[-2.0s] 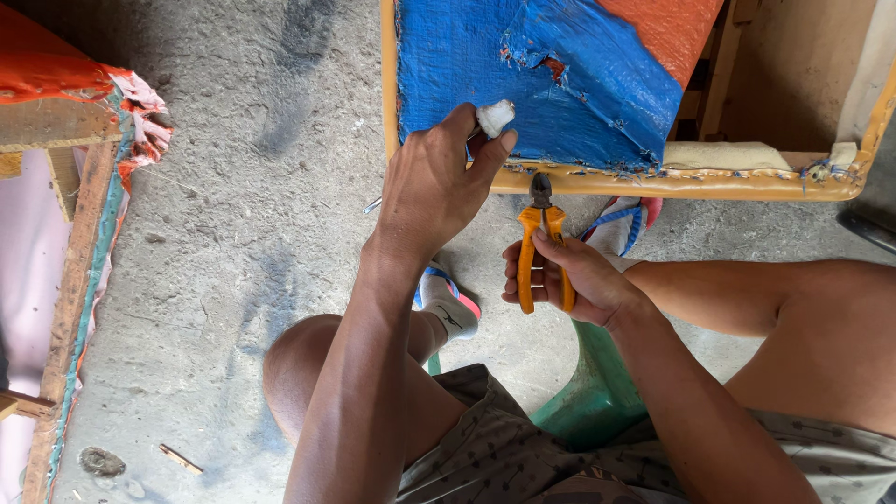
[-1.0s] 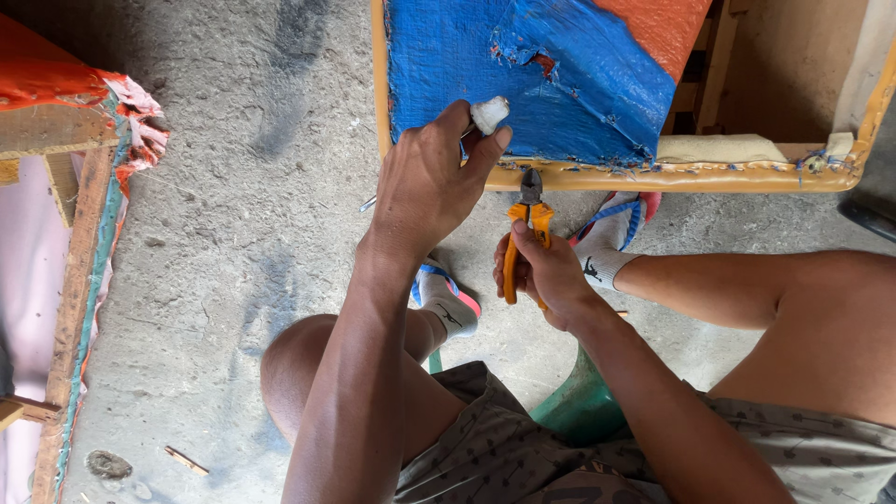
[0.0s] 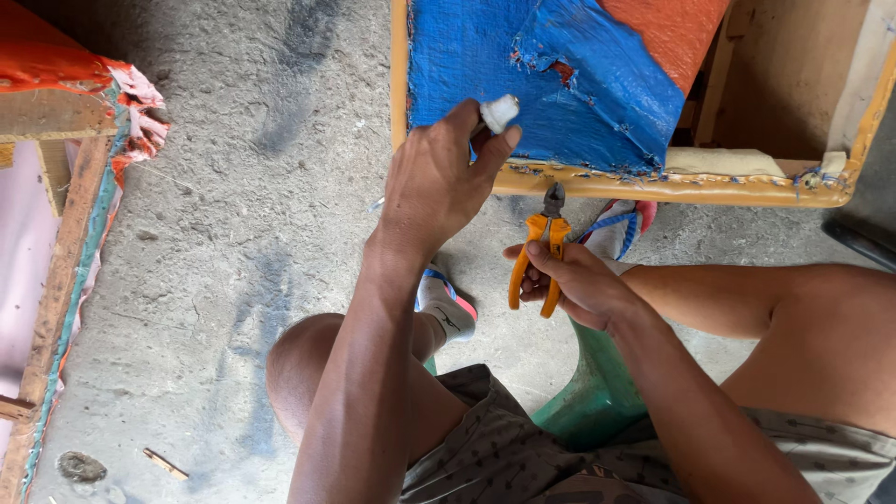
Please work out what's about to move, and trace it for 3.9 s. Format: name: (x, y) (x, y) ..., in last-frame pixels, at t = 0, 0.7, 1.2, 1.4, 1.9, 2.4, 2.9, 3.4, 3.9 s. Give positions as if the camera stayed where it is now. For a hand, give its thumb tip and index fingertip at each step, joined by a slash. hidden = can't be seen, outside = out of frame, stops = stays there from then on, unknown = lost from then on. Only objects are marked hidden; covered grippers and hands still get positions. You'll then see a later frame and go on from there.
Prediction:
screwdriver with whitish handle: (473, 130) (504, 227) (506, 228) (508, 226) (506, 228) (505, 228) (509, 224) (499, 219) (449, 224)
left hand: (511, 140)/(482, 152) (539, 224)/(532, 238) (544, 221)/(532, 234) (543, 224)/(530, 241) (542, 225)/(528, 239) (542, 222)/(528, 241) (544, 218)/(533, 245) (533, 217)/(531, 234) (506, 227)/(482, 223)
right hand: (534, 243)/(509, 260) (532, 252)/(512, 253) (540, 250)/(517, 258) (539, 251)/(519, 266) (540, 253)/(507, 257) (543, 247)/(509, 258) (543, 246)/(523, 268) (523, 245)/(513, 266) (533, 276)/(536, 248)

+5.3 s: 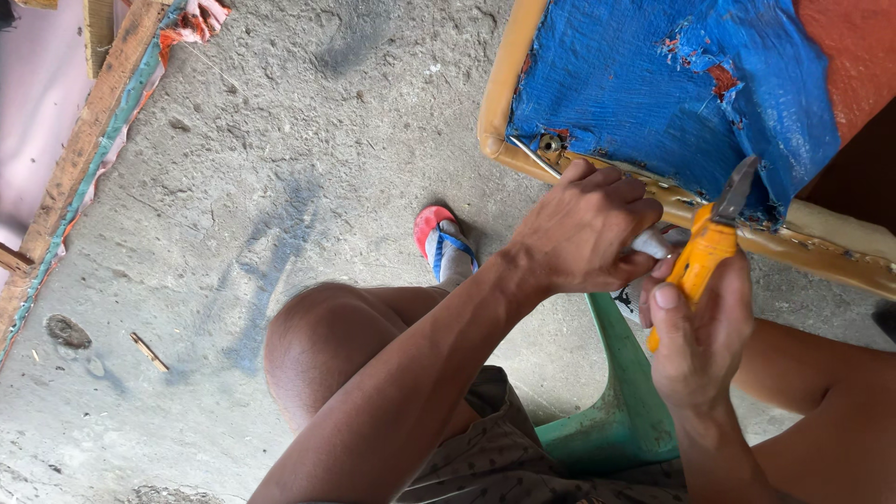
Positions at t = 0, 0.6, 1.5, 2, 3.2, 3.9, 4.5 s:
orange-handled cutting pliers: (707, 245) (703, 195) (635, 179) (656, 108) hidden hidden hidden
screwdriver with whitish handle: (588, 200) (584, 197) (457, 160) (438, 70) (494, 62) (485, 44) (471, 36)
tan upholstered box seat with blue and orange tarp: (749, 91) (749, 91) outside outside outside outside hidden
left hand: (645, 263)/(639, 227) (594, 223)/(585, 194) (473, 212)/(482, 200) (443, 120)/(460, 148) (533, 138)/(519, 103) (523, 48)/(515, 56) (487, 20)/(497, 26)
right hand: (668, 287)/(685, 235) (674, 266)/(699, 168) (621, 191)/(670, 155) (602, 126)/(669, 68) (610, 234)/(616, 208) (590, 192)/(576, 142) (522, 196)/(483, 139)

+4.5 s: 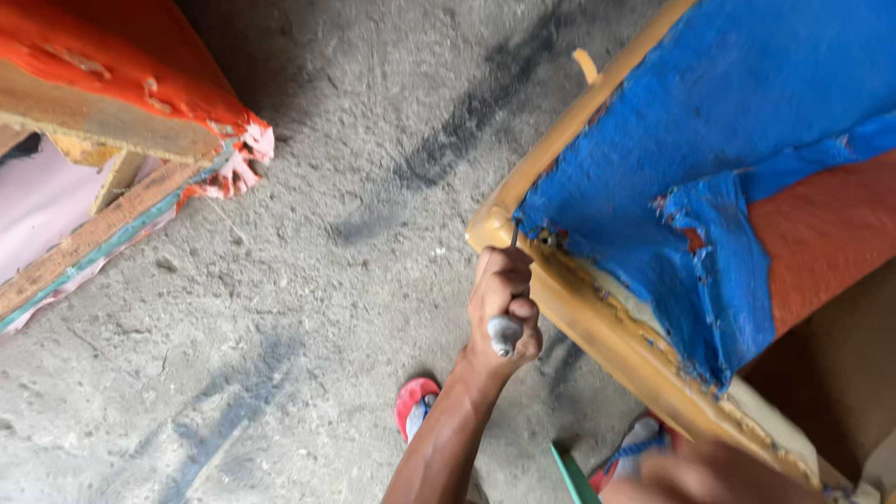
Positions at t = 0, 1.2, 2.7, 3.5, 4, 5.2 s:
orange-handled cutting pliers: hidden (618, 271) (595, 273) (586, 273) stops
screwdriver with whitish handle: (508, 287) (475, 311) (466, 289) (465, 282) (463, 287) (444, 307)
tan upholstered box seat with blue and orange tarp: (756, 231) (748, 225) (706, 247) (729, 237) (717, 237) (719, 241)
left hand: (525, 282)/(527, 280) (474, 347)/(506, 311) (463, 299)/(465, 283) (468, 291)/(470, 290) (462, 296)/(460, 297) (466, 313)/(476, 308)
right hand: (573, 459)/(542, 405) (598, 299)/(642, 267) (577, 296)/(621, 273) (571, 295)/(611, 267) stops

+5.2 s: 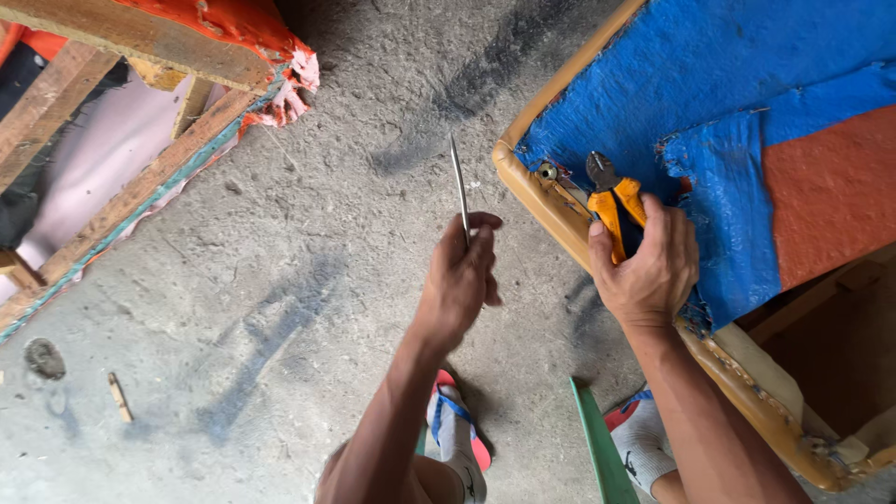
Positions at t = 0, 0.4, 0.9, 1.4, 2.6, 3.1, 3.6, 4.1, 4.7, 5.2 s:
orange-handled cutting pliers: (615, 203) (619, 201) (726, 206) (611, 321) (594, 281) (607, 281) (626, 269) (632, 220) (488, 305) outside
screwdriver with whitish handle: (465, 224) (528, 207) (509, 206) (535, 193) (564, 232) (563, 258) (601, 260) (554, 216) (424, 323) outside
tan upholstered box seat with blue and orange tarp: (763, 161) (762, 167) (813, 169) (813, 169) (813, 169) (813, 169) (813, 169) (813, 169) (813, 169) hidden
left hand: (484, 229)/(498, 228) (552, 207)/(559, 214) (533, 185)/(539, 190) (573, 193)/(574, 196) (597, 274)/(557, 256) (574, 334)/(551, 287) (619, 326)/(591, 291) (598, 237)/(569, 226) (478, 306)/(486, 278) outside
right hand: (598, 223)/(643, 196) (600, 221)/(647, 194) (711, 218)/(711, 193) (602, 333)/(589, 309) (584, 294)/(563, 293) (592, 299)/(573, 287) (610, 284)/(599, 283) (630, 227)/(597, 206) (362, 229)/(371, 218) outside/(0, 388)

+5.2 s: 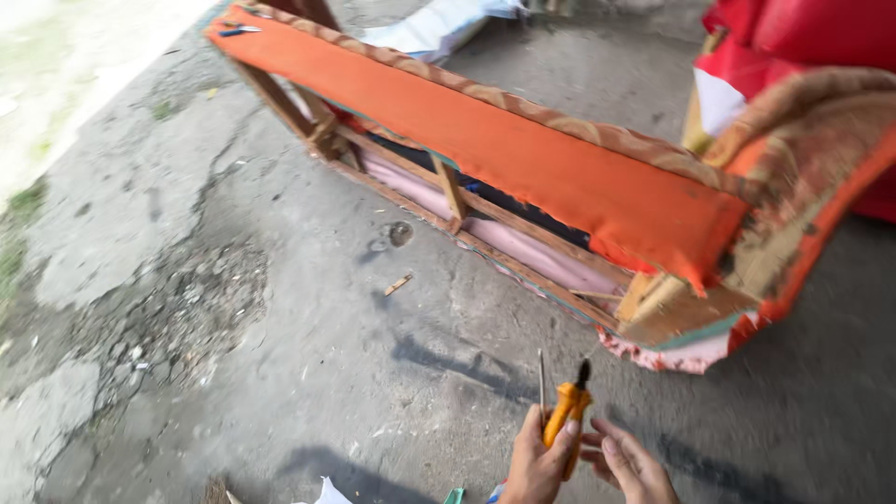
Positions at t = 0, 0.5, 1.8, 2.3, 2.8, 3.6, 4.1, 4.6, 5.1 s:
orange-handled cutting pliers: (568, 407) (452, 387) (261, 141) (253, 145) (256, 156) (253, 110) (340, 98) (343, 104) (353, 121)
screwdriver with whitish handle: (542, 399) (436, 393) (251, 138) (241, 144) (249, 155) (246, 108) (333, 103) (323, 102) (336, 119)
blue and yellow needle-nose pliers: (238, 29) (238, 29) (238, 29) (238, 29) (238, 29) (348, 90) (408, 94) (411, 129) (417, 147)
orange fabric panel of patterned sofa: (469, 137) (469, 137) (469, 137) (469, 137) (469, 137) (469, 137) (469, 137) (469, 137) (385, 124)
left hand: (571, 428)/(564, 424) (471, 396)/(466, 397) (275, 147)/(269, 153) (251, 139)/(266, 149) (256, 148)/(265, 161) (254, 113)/(257, 119) (325, 111)/(325, 102) (326, 114)/(320, 99) (328, 130)/(343, 111)
right hand: (608, 431)/(596, 423) (641, 369)/(627, 364) (271, 145)/(273, 144) (270, 68)/(277, 69) (239, 42)/(239, 15) (348, 88)/(360, 88) (420, 75)/(422, 88) (393, 132)/(411, 122) (407, 145)/(424, 146)

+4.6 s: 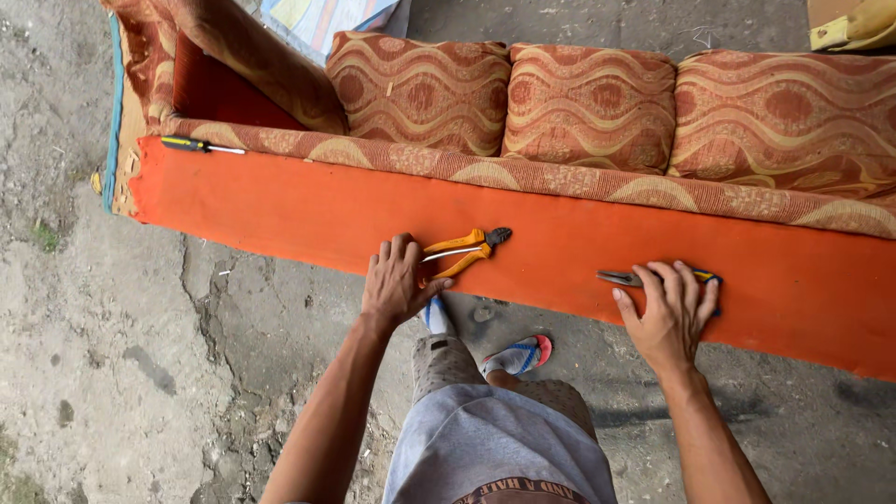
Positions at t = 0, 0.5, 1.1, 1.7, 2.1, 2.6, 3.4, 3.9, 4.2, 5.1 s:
orange-handled cutting pliers: (466, 248) (484, 259) (468, 204) (510, 286) (692, 317) (842, 310) (853, 309) (770, 299) (771, 303) outside
screwdriver with whitish handle: (431, 258) (456, 267) (440, 196) (486, 294) (658, 304) (808, 296) outside (766, 289) (766, 282) (892, 314)
blue and yellow needle-nose pliers: (655, 279) (651, 285) (671, 288) (622, 339) (772, 398) outside outside outside outside outside
orange fabric panel of patterned sofa: (574, 249) (576, 283) (595, 282) (677, 283) (786, 288) stops
left hand: (454, 282)/(418, 251) (457, 294)/(456, 247) (456, 256)/(455, 219) (531, 352)/(507, 304) (671, 368)/(653, 326) (811, 344)/(810, 283) outside (792, 319)/(754, 273) (797, 322)/(752, 285) outside/(883, 322)
right hand: (611, 286)/(635, 258) (624, 285)/(661, 280) (674, 288)/(687, 282) (614, 345)/(632, 340) (747, 382)/(733, 364) outside outside outside outside outside

